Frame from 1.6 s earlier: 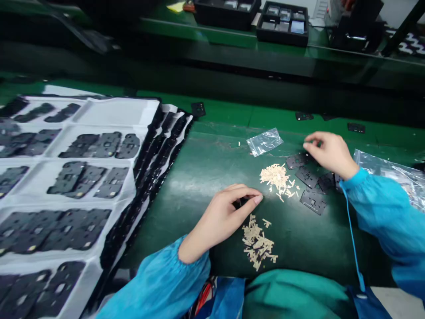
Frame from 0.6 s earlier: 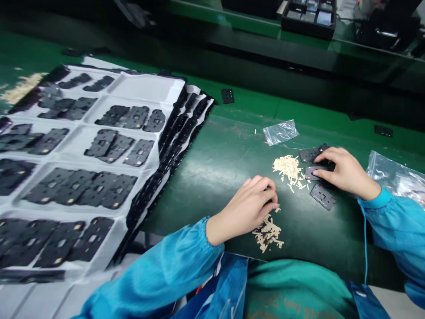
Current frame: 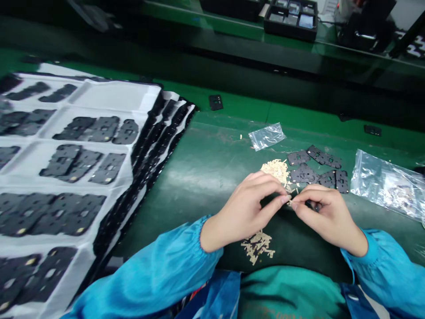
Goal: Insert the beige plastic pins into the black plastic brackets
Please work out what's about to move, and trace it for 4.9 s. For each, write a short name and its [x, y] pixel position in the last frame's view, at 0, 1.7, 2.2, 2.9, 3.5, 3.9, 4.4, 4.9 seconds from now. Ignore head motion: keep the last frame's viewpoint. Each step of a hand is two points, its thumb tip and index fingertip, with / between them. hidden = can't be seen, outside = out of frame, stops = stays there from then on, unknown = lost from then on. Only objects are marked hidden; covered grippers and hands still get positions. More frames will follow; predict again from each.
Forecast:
small beige and gold pin: [290, 200] [275, 202] [277, 198] [280, 192] [288, 212] [286, 199] [285, 205] [286, 211]
right hand: [295, 204]/[291, 211] [276, 210]/[276, 207] [275, 206]/[277, 202] [296, 206]/[291, 212] [293, 212]/[293, 219] [295, 202]/[294, 206] [291, 207]/[285, 215] [290, 212]/[287, 222]

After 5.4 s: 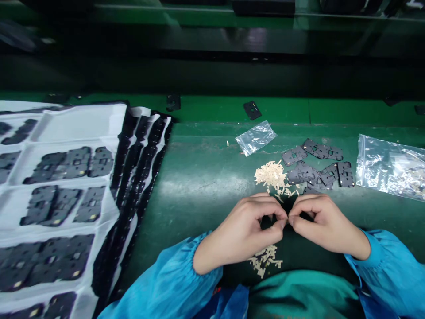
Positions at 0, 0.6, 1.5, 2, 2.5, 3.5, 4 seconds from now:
small beige and gold pin: [288, 220] [287, 220] [289, 219] [289, 220] [285, 210] [282, 208] [287, 224]
left hand: [281, 222]/[286, 230] [283, 223]/[287, 231] [285, 223]/[288, 229] [285, 223]/[290, 231] [282, 214]/[286, 222] [278, 211]/[283, 217] [290, 226]/[272, 232]
right hand: [293, 220]/[292, 232] [294, 220]/[291, 233] [288, 223]/[295, 225] [289, 224]/[294, 228] [288, 211]/[288, 217] [297, 203]/[300, 214] [289, 221]/[290, 227]

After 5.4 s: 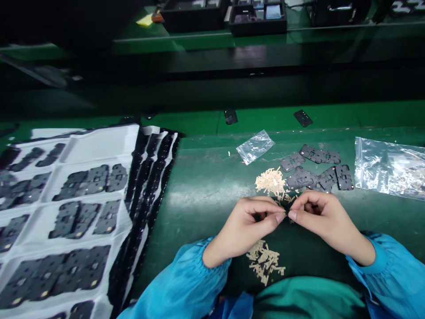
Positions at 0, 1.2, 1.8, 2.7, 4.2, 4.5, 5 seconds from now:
black plastic bracket: [230, 117] [240, 119] [304, 190] [298, 205] [279, 200] stops
small beige and gold pin: [287, 214] [293, 209] [303, 198] [303, 197] [295, 210] stops
left hand: [284, 216]/[287, 223] [243, 102]/[239, 101] [303, 185]/[297, 188] [296, 220]/[296, 195] [280, 203]/[281, 182] [281, 206]/[283, 184] [281, 206]/[283, 184]
right hand: [288, 214]/[291, 216] [299, 208]/[300, 216] [305, 197]/[308, 179] [304, 196]/[306, 175] [298, 211]/[305, 217] [297, 213]/[303, 219] [298, 214]/[302, 221]

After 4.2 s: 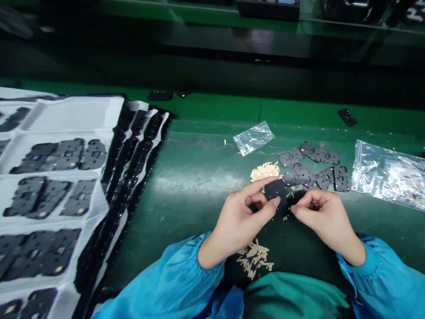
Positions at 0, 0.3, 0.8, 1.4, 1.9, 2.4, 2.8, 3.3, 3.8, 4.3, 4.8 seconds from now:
left hand: [276, 199]/[278, 178] [277, 202]/[280, 181] [276, 203]/[280, 180] [277, 204]/[282, 182] [277, 204]/[282, 182] [280, 204]/[283, 182] [279, 204]/[282, 182] [281, 204]/[282, 181] [281, 203]/[280, 180] [275, 199]/[275, 177] [281, 202]/[271, 201]
right hand: [293, 210]/[300, 215] [292, 211]/[297, 218] [293, 212]/[296, 219] [291, 212]/[298, 219] [292, 215]/[292, 217] [292, 215]/[294, 219] [291, 214]/[295, 219] [291, 214]/[295, 219] [291, 211]/[295, 211] stops

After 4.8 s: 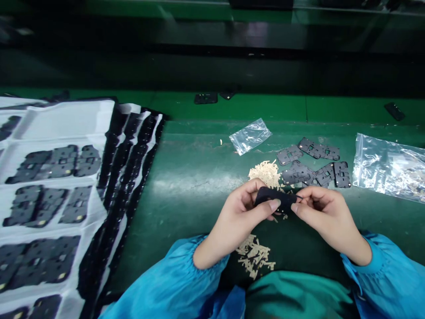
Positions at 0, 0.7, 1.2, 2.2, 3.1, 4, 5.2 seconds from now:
black plastic bracket: [276, 200] [276, 206] [276, 206] [275, 205] [277, 204] [274, 210] [277, 208]
left hand: [280, 201]/[270, 200] [286, 210]/[289, 208] [286, 208]/[290, 209] [286, 206]/[291, 203] [285, 204]/[291, 202] [285, 208]/[290, 203] [285, 208]/[291, 201]
right hand: [292, 208]/[294, 211] [295, 204]/[294, 201] [297, 202]/[296, 203] [295, 203]/[293, 203] [294, 200]/[295, 200] [295, 199]/[300, 203] [294, 194]/[299, 198]

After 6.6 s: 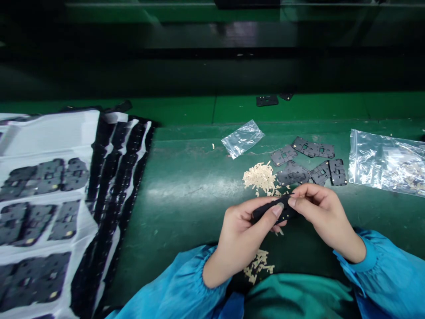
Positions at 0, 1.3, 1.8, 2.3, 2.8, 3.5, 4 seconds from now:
black plastic bracket: [274, 210] [274, 209] [273, 226] [271, 218] [272, 213] [274, 114] [289, 104]
left hand: [281, 208]/[286, 206] [285, 214]/[282, 222] [283, 230]/[291, 232] [279, 221]/[286, 220] [280, 215]/[279, 217] [242, 175]/[234, 155] outside
right hand: [289, 201]/[292, 204] [288, 208]/[291, 204] [288, 224]/[290, 226] [289, 222]/[300, 221] [289, 217]/[301, 217] [282, 128]/[290, 144] [325, 86]/[330, 85]

